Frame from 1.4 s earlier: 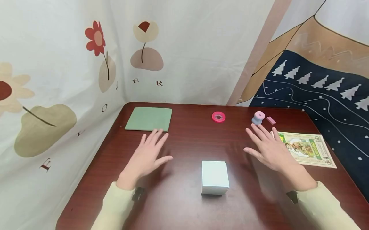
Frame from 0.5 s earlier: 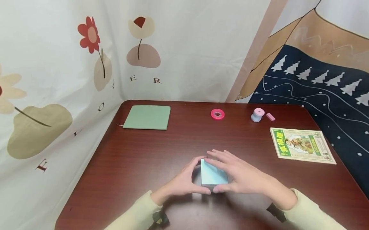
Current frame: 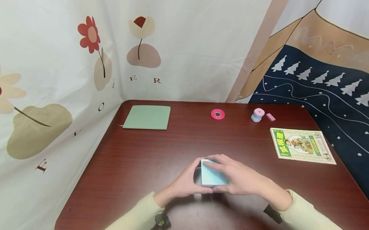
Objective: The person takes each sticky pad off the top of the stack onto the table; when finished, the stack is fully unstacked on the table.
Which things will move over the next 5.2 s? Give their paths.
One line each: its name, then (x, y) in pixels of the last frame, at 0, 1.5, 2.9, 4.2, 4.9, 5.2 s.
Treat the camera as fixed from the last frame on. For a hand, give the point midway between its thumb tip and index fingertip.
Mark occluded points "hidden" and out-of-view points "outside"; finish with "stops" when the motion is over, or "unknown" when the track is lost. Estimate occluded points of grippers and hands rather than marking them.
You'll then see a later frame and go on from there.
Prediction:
light blue sticky pad: (214, 173) (231, 139) stops
light blue sticky pad: hidden (215, 173) (214, 174) (254, 146) (258, 148) (258, 148)
right hand: (202, 177) (222, 141) (201, 181) (244, 149) (248, 151) (248, 151)

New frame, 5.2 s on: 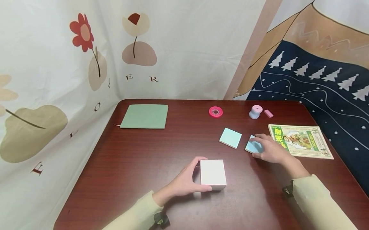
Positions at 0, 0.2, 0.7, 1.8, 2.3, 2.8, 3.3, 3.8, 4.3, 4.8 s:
pink sticky pad: (213, 172) (213, 172) (213, 172) (212, 173) (216, 161) (210, 131) (204, 130) stops
right hand: (246, 148) (245, 146) (214, 160) (202, 176) (206, 164) (201, 133) (196, 132) (197, 131) (197, 153) (198, 180)

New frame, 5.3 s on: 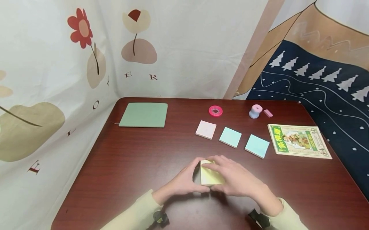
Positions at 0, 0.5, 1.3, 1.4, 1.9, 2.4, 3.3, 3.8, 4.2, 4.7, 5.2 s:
yellow sticky pad: (212, 173) (229, 147) (236, 120) stops
yellow sticky pad: hidden (213, 174) (213, 174) (213, 174) (213, 174) (213, 174) (212, 174) (223, 171) (253, 167) (257, 168) (258, 167)
right hand: (201, 178) (218, 149) (230, 121) (229, 122) (231, 121) (218, 139) (200, 179) (210, 175) (242, 170) (248, 171) (249, 170)

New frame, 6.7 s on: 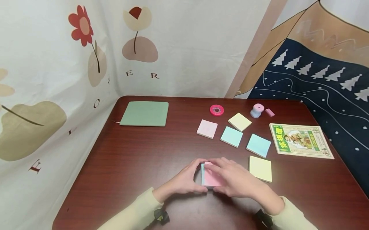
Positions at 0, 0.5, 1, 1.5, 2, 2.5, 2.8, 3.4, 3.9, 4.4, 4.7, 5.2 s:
pink sticky pad: (215, 174) (236, 157) (235, 160) stops
light blue sticky pad: (204, 175) (204, 175) (204, 175) (204, 175) (204, 175) (214, 175) (214, 176) (222, 155) (211, 146) (210, 150) stops
right hand: (204, 178) (224, 161) (224, 164) (225, 163) (216, 165) (203, 179) (203, 180) (211, 160) (201, 151) (201, 155) (202, 154) (209, 156)

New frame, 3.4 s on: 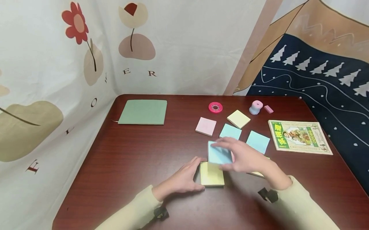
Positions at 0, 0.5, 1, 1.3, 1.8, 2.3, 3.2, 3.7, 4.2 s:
light blue sticky pad: (220, 153) (208, 144) (208, 148) stops
yellow sticky pad: (212, 174) (212, 174) (212, 174) (212, 174) (212, 174) (212, 174) (215, 151) (188, 124) (182, 121)
right hand: (210, 158) (200, 149) (200, 153) (201, 152) (208, 154) (204, 179) (207, 155) (182, 127) (175, 123)

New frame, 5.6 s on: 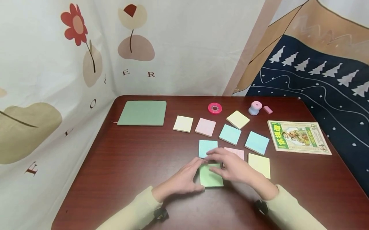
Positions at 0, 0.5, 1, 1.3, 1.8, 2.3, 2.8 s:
green sticky pad: (211, 175) (211, 176) (213, 175) (221, 170) (196, 142) (181, 145) (181, 146)
right hand: (201, 165) (204, 182) (207, 181) (215, 176) (189, 147) (175, 149) (175, 150)

